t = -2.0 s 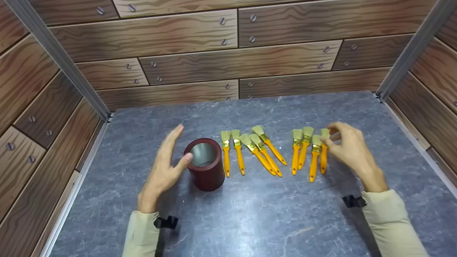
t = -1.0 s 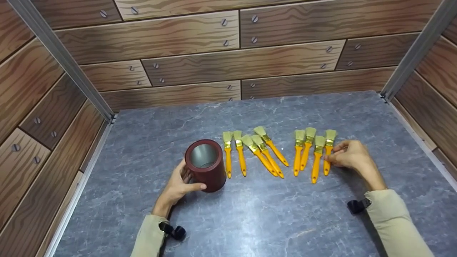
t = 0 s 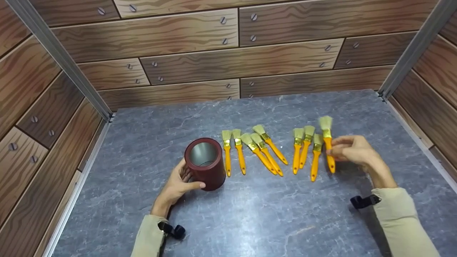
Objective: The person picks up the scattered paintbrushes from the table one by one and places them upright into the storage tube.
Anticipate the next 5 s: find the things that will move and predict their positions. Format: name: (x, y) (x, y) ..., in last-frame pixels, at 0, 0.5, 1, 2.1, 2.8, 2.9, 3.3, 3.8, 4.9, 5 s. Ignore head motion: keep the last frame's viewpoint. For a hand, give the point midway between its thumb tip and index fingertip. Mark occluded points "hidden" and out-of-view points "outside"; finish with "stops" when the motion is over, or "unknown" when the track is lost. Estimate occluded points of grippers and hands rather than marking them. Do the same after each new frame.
yellow-handled paintbrush: (328, 144) (303, 124) (270, 114) (208, 128) (206, 159) stops
right hand: (332, 152) (305, 136) (274, 128) (215, 140) (218, 139) (221, 139) (245, 139) (282, 139) (318, 160) (319, 160)

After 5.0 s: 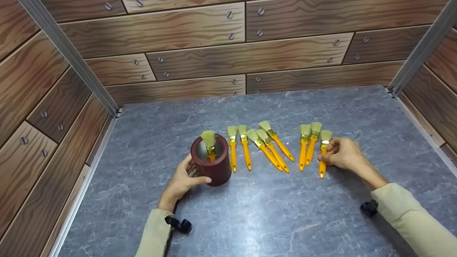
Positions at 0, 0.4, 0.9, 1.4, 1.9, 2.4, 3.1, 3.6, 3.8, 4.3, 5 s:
yellow-handled paintbrush: (324, 153) (324, 153) (324, 147) (302, 134) (274, 125) (238, 121) (206, 128) (208, 156) stops
right hand: (325, 157) (327, 158) (325, 152) (304, 142) (277, 133) (244, 131) (212, 136) (212, 138) (216, 138) (238, 138) (282, 138)

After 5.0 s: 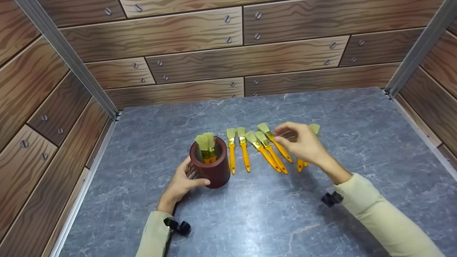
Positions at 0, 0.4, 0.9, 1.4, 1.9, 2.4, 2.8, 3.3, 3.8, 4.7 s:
yellow-handled paintbrush: (311, 143) (311, 143) (310, 144) (312, 145) (312, 144) (311, 128) (290, 120) (254, 119) (225, 120) (196, 142)
right hand: (280, 140) (300, 144) (311, 152) (316, 153) (316, 154) (314, 140) (293, 137) (260, 138) (232, 138) (203, 145)

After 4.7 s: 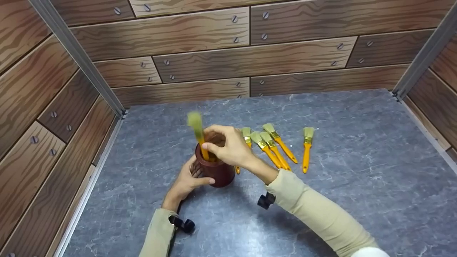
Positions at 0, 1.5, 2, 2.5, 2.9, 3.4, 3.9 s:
yellow-handled paintbrush: (201, 141) (209, 157) stops
yellow-handled paintbrush: (307, 149) (307, 149) (307, 149) (309, 148) (307, 146) (296, 134) (275, 125)
right hand: (209, 144) (290, 141) (307, 152) (310, 154) (309, 152) (299, 142) (279, 137)

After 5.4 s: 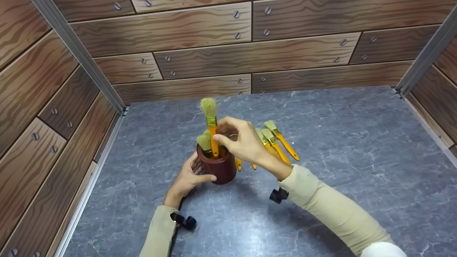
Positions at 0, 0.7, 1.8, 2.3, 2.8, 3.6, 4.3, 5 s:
yellow-handled paintbrush: (213, 128) (211, 155) stops
yellow-handled paintbrush: (283, 141) (283, 141) (283, 141) (283, 140) (283, 140) (277, 127) (254, 121) (223, 122)
right hand: (220, 137) (221, 140) (277, 135) (286, 141) (287, 143) (281, 131) (259, 126) (228, 127)

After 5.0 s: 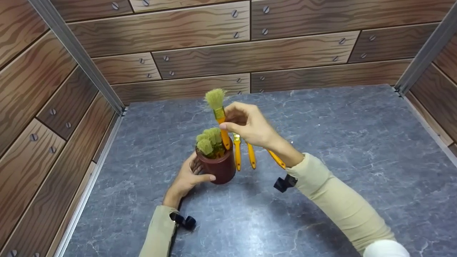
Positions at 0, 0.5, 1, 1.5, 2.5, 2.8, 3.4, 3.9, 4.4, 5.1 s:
yellow-handled paintbrush: (222, 121) (216, 123) (218, 149) stops
yellow-handled paintbrush: (278, 150) (278, 150) (278, 150) (278, 150) (278, 150) (278, 149) (277, 149) (279, 145) (267, 131) (240, 121)
right hand: (227, 127) (221, 127) (222, 128) (238, 127) (275, 144) (281, 149) (282, 151) (285, 146) (271, 135) (247, 127)

